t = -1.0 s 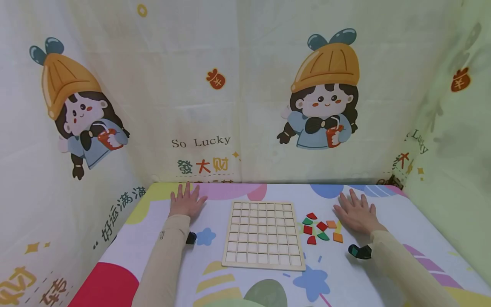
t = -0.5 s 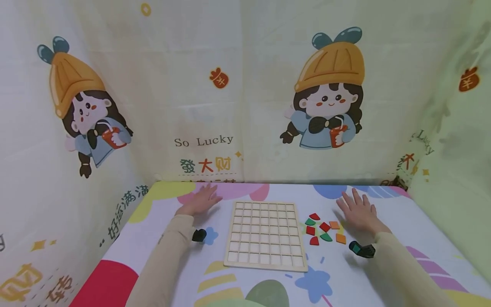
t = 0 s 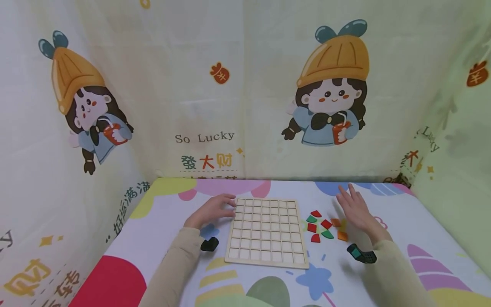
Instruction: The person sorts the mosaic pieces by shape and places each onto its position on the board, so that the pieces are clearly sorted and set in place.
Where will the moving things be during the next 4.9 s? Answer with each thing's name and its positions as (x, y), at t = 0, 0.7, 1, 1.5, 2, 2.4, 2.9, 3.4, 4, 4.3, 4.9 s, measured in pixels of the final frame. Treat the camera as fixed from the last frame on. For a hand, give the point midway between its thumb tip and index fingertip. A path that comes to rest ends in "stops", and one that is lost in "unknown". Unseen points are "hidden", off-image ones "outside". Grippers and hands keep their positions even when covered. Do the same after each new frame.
red square tile: (326, 224) (326, 224) (326, 224) (326, 224) (325, 224) (324, 222) (324, 220) (324, 220) (324, 220) (324, 217) (323, 211)
right hand: (340, 193) (342, 201) (334, 212) (327, 222) (327, 226) (326, 226) (324, 222) (325, 223) (325, 222) (326, 219) (324, 214)

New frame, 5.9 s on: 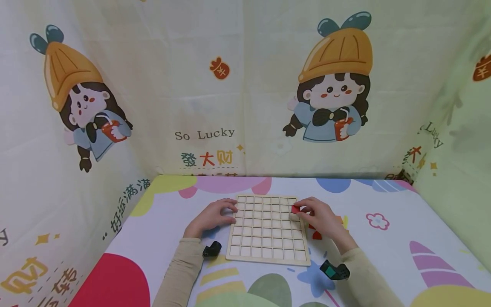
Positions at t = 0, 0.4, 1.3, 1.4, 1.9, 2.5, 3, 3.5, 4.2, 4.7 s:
red square tile: (295, 209) (283, 207) (263, 208) (262, 208) (260, 211) (259, 213) stops
right hand: (296, 212) (283, 210) (261, 211) (260, 211) (258, 213) stops

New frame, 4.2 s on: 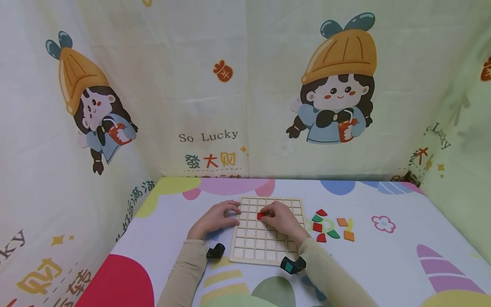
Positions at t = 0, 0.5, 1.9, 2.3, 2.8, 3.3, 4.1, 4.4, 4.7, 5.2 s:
right hand: (260, 218) (260, 217) (277, 209) (293, 209) (315, 209) (329, 216) (348, 227) (351, 231) (350, 236) (350, 239)

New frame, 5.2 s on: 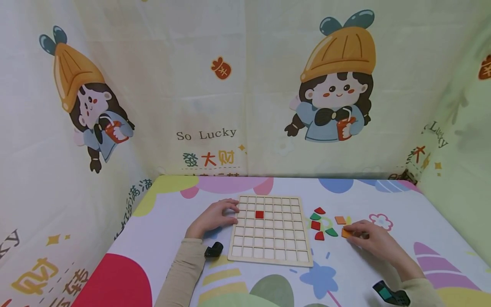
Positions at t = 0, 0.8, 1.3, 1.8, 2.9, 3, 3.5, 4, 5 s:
orange square tile: (346, 233) (346, 233) (347, 233) (346, 229) (341, 220) (340, 220) (331, 216) (320, 209) (300, 201)
right hand: (348, 237) (348, 238) (348, 238) (349, 234) (342, 222) (340, 222) (333, 217) (323, 212) (301, 203)

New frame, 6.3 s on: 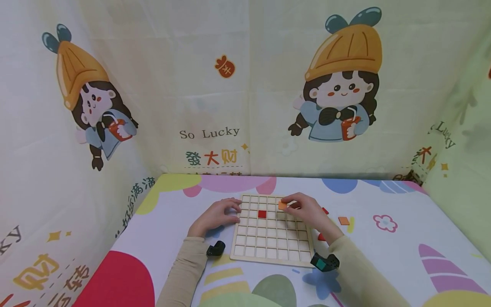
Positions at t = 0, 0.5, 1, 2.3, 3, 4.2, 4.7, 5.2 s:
orange square tile: (282, 206) (278, 209) (276, 212) (271, 214) stops
right hand: (283, 207) (278, 212) (276, 213) (270, 216) (270, 217) (279, 212) (294, 212) (315, 211)

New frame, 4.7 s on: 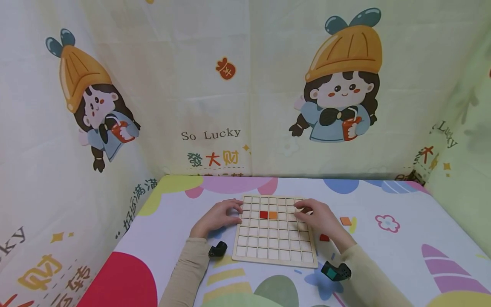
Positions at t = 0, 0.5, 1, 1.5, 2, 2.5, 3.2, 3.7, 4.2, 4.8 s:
right hand: (295, 212) (316, 212) (339, 214) (349, 218) (351, 222) (348, 224) stops

